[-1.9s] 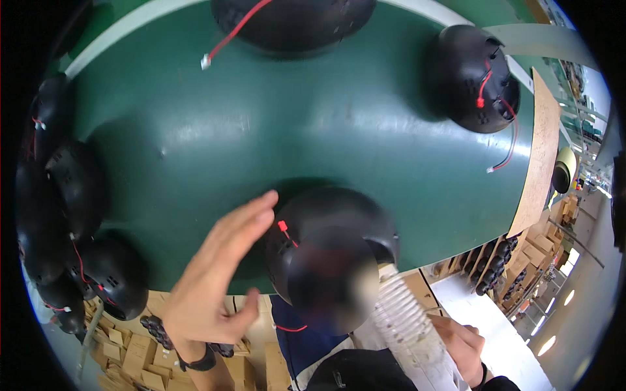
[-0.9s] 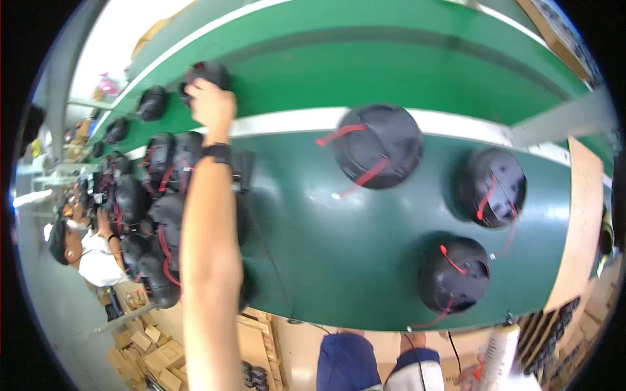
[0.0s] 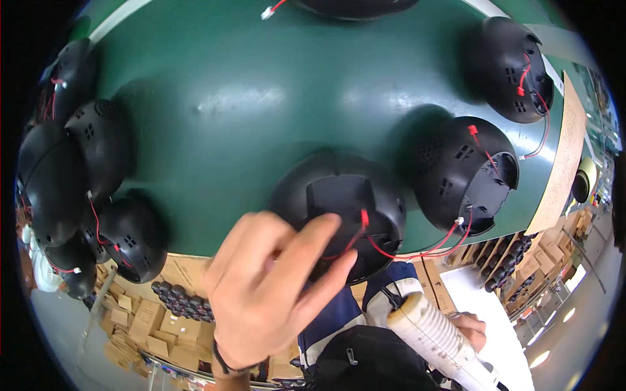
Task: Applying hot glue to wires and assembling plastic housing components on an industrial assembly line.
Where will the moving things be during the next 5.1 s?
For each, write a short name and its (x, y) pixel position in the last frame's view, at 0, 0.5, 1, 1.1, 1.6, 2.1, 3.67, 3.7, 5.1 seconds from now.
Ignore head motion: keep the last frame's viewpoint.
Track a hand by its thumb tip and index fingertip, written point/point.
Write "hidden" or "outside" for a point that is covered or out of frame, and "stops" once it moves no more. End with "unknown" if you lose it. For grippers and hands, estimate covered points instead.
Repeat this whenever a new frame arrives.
white hot glue gun: (442, 344) (381, 338) (396, 339) (397, 337) (389, 338) (423, 343) (409, 335) (410, 334) (509, 145)
black round housing with wires: (337, 217) (314, 219) (311, 212) (311, 212) (311, 212) (322, 231) (332, 237) (332, 237) hidden
left hand: (329, 258)/(323, 227) (318, 228)/(320, 213) (302, 238)/(299, 223) (290, 276)/(283, 256) (281, 330)/(287, 316) (307, 300)/(242, 252) (313, 253)/(308, 236) (312, 253)/(309, 234) unknown
right hand: (452, 346)/(465, 329) (393, 351)/(406, 337) (410, 355)/(417, 334) (414, 352)/(418, 331) (410, 357)/(415, 335) (417, 358)/(428, 340) (416, 352)/(423, 336) (416, 351)/(424, 336) (493, 183)/(512, 163)

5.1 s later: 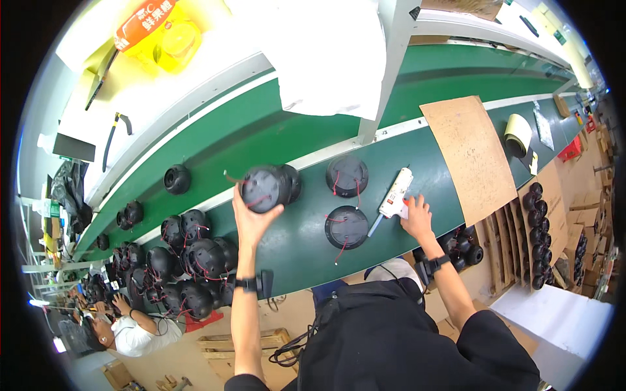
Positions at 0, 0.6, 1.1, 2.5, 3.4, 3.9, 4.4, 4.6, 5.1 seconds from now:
black round housing with wires: (346, 227) (344, 238) (343, 236) (350, 164) (281, 274) (222, 351) (216, 367) (218, 363) (263, 362)
black round housing with wires: (346, 176) (346, 176) (346, 176) (343, 182) (290, 300) (238, 367) (233, 381) (236, 375) (253, 376)
black round housing with wires: (264, 189) (275, 180) (275, 180) (275, 184) outside outside outside outside outside
left hand: (280, 209)/(238, 181) (271, 202)/(237, 195) (339, 262)/(324, 226) (308, 194)/(272, 190) (277, 384)/(241, 390) outside outside (282, 384)/outside (278, 382)/(280, 383)
right hand: (404, 219)/(408, 201) (350, 234)/(347, 201) (351, 249)/(352, 213) (355, 196)/(351, 172) (319, 296)/(291, 275) (249, 361)/(235, 349) (234, 367)/(231, 369) (238, 361)/(235, 363) (268, 360)/(264, 361)

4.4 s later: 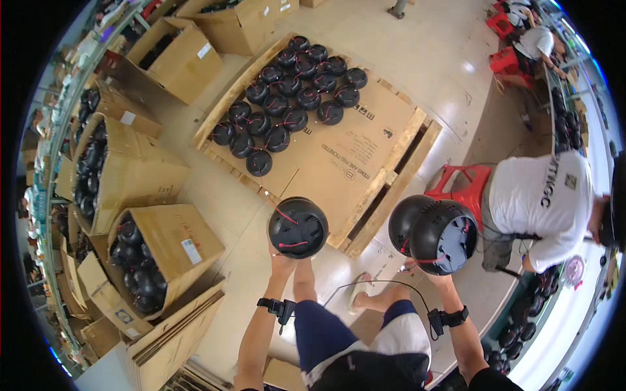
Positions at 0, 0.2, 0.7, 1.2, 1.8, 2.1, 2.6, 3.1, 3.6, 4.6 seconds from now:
black round housing with wires: (443, 238) (431, 207) (346, 181) (345, 181) (343, 171) (324, 186) (283, 179) stops
black round housing with wires: (408, 225) (394, 193) (358, 181) (330, 172) (324, 162) (324, 162) (324, 162) (329, 163) (338, 166) (377, 90)
black round housing with wires: (298, 228) (300, 182) (301, 147) (300, 137) (300, 132) stops
left hand: (309, 246)/(281, 220) (308, 205)/(282, 183) (306, 163)/(301, 159) (306, 159)/(279, 139) (303, 169)/(274, 161) (291, 167)/(274, 158) (271, 193)/(270, 194) (278, 212)/(273, 214) (323, 192)/(314, 173) (325, 200)/(316, 172)
right hand: (414, 259)/(417, 246) (402, 231)/(404, 217) (343, 196)/(346, 184) (346, 201)/(355, 179) (347, 193)/(358, 163) (332, 212)/(342, 177) (298, 201)/(292, 178) (327, 185)/(333, 161) (336, 191)/(343, 163) (385, 149)/(380, 148)

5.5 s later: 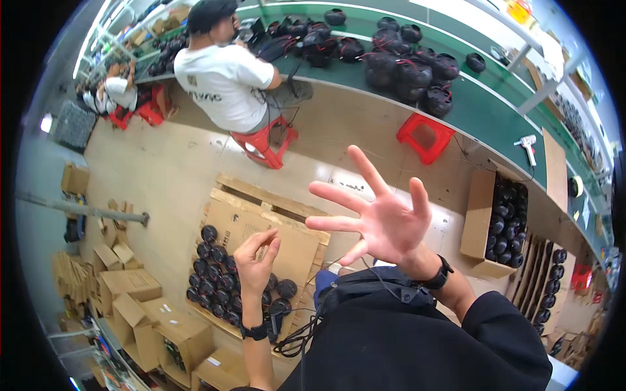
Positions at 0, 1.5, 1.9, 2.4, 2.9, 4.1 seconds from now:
white hot glue gun: (528, 146) (525, 153) (537, 159) (534, 146) (518, 151) (525, 150)
black round housing with wires: (475, 63) (480, 67) (487, 122) (495, 132) stops
left hand: (279, 244)/(275, 234) (488, 74)/(481, 57) (493, 133)/(466, 121) (499, 139)/(486, 126) (496, 112)/(494, 112) (504, 129)/(492, 115)
right hand: (416, 169)/(348, 150) (525, 169)/(533, 163) (531, 164)/(534, 163) (529, 147)/(526, 149) (520, 151)/(519, 146) (525, 151)/(524, 148)

